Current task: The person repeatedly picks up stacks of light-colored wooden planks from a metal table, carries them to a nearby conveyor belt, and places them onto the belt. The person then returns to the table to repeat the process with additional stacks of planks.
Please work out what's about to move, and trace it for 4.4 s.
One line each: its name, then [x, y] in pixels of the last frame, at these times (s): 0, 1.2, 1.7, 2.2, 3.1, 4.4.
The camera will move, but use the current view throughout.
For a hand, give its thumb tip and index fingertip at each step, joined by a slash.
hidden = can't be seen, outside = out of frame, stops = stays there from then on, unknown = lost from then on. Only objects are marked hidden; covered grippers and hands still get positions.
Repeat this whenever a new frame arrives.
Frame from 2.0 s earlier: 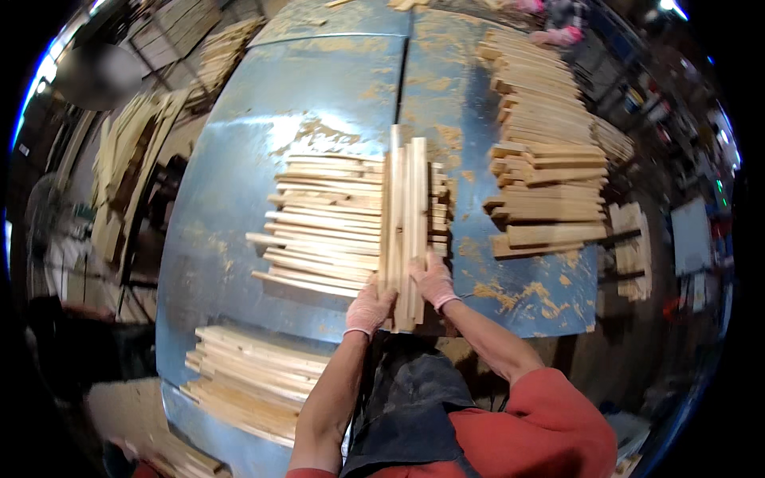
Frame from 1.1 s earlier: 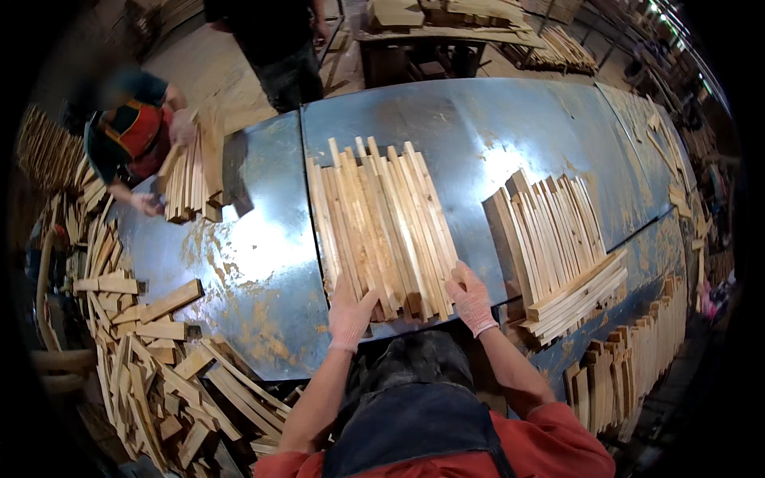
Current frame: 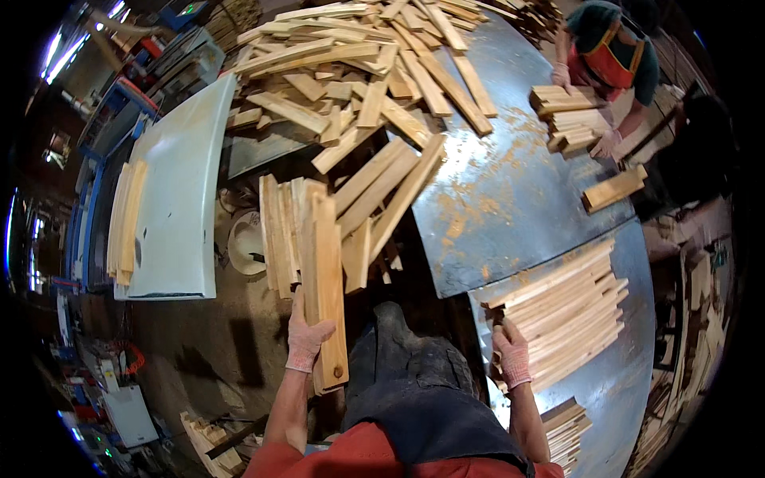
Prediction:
small bunch of knotty planks: [325, 293] [300, 237] [300, 225] stops
wide wooden board: [409, 197] [408, 188] [414, 190] [416, 197] [493, 220] [447, 109]
pair of wide wooden boards: [373, 185] [373, 185] [371, 193] [376, 215] [385, 212] [425, 108]
left hand: [332, 323]/[306, 291] [289, 258]/[277, 240] [343, 221]/[323, 200] [340, 240]/[338, 233] [368, 260]/[377, 248] [300, 250]/[291, 229]
right hand: [495, 335]/[499, 322] [371, 253]/[375, 256] [373, 245]/[378, 247] [363, 249]/[367, 252] [386, 286]/[406, 269] [304, 271]/[311, 261]

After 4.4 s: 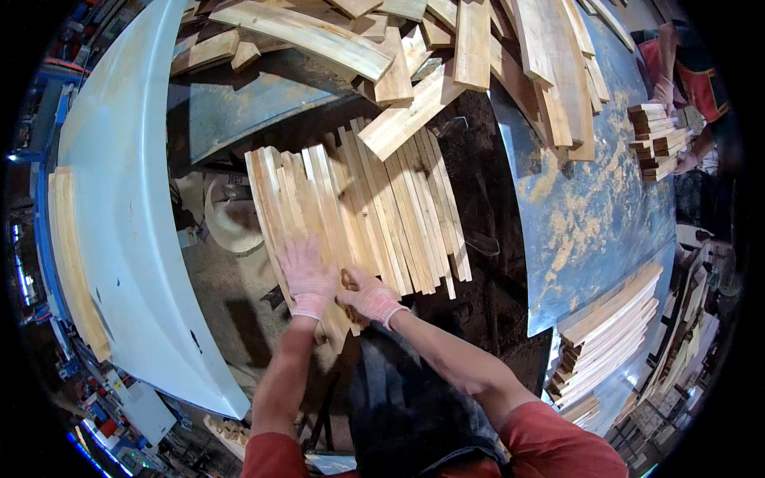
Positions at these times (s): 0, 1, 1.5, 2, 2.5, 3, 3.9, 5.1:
large stack of light wooden planks: [604, 335] [604, 335] [602, 327] [600, 341] [597, 361] outside [116, 303] [61, 282]
small stack of light wooden planks: [74, 263] [74, 263] [74, 263] [74, 263] [74, 263] [74, 263] [74, 263] [58, 272]
left hand: [330, 265]/[311, 235] [494, 290]/[497, 261] [603, 290]/[603, 263] [605, 307]/[595, 296] [601, 346]/[597, 332] outside/[337, 454] [99, 293]/[96, 267] [61, 278]/[57, 270]
right hand: [341, 297]/[344, 274] [549, 365]/[560, 347] [591, 365]/[594, 365] [598, 372]/[596, 362] [586, 389]/[586, 375] [537, 463]/[541, 430] [125, 266]/[136, 245] [74, 274]/[84, 262]

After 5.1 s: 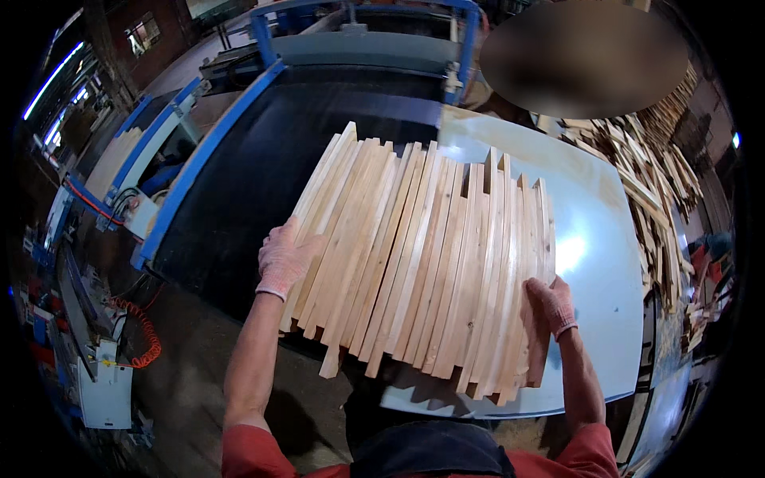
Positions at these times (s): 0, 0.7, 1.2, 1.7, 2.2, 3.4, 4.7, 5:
large stack of light wooden planks: [457, 269] [276, 223] [254, 214] [236, 207] [236, 207] [236, 207] hidden hidden
small stack of light wooden planks: [338, 233] [202, 201] [191, 193] [197, 199] [197, 199] [197, 199] hidden hidden
long pale wooden plank: hidden hidden hidden hidden hidden [262, 208] outside outside
left hand: [315, 243]/[291, 220] [172, 230]/[175, 227] [221, 254]/[211, 230] [198, 252]/[196, 233] [189, 255]/[190, 231] [231, 300]/[230, 247] outside/[471, 477] [459, 466]/[466, 457]
right hand: [532, 281]/[534, 279] [318, 224]/[348, 217] [288, 183]/[309, 153] [285, 132]/[293, 120] [279, 137]/[286, 131] [268, 122]/[283, 113] outside outside

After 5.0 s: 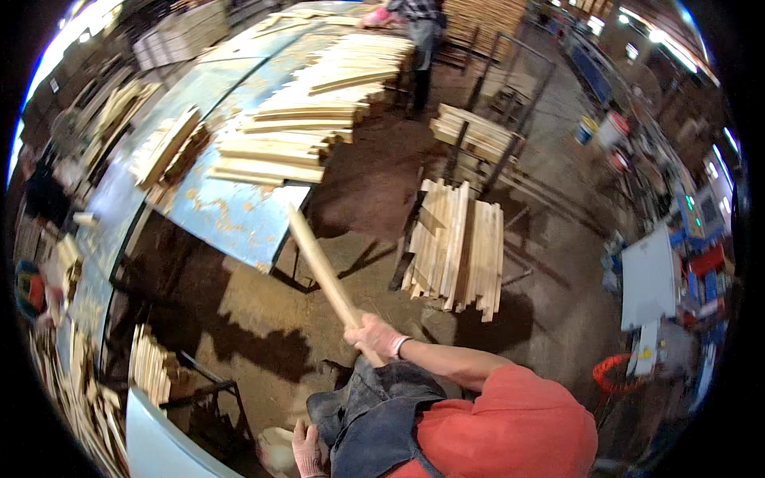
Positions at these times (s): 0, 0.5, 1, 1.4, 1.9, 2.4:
long pale wooden plank: [331, 284] [477, 254] [473, 262] [473, 249] [473, 249] hidden
left hand: [314, 425]/[306, 418] [260, 350]/[256, 343] [287, 381]/[289, 388] [294, 350]/[298, 355] [284, 355]/[287, 356] [261, 321]/[272, 329]
right hand: [345, 335]/[348, 330] [475, 283]/[478, 286] [459, 278]/[462, 285] [462, 270]/[478, 264] [359, 216]/[370, 203] [320, 135]/[325, 109]

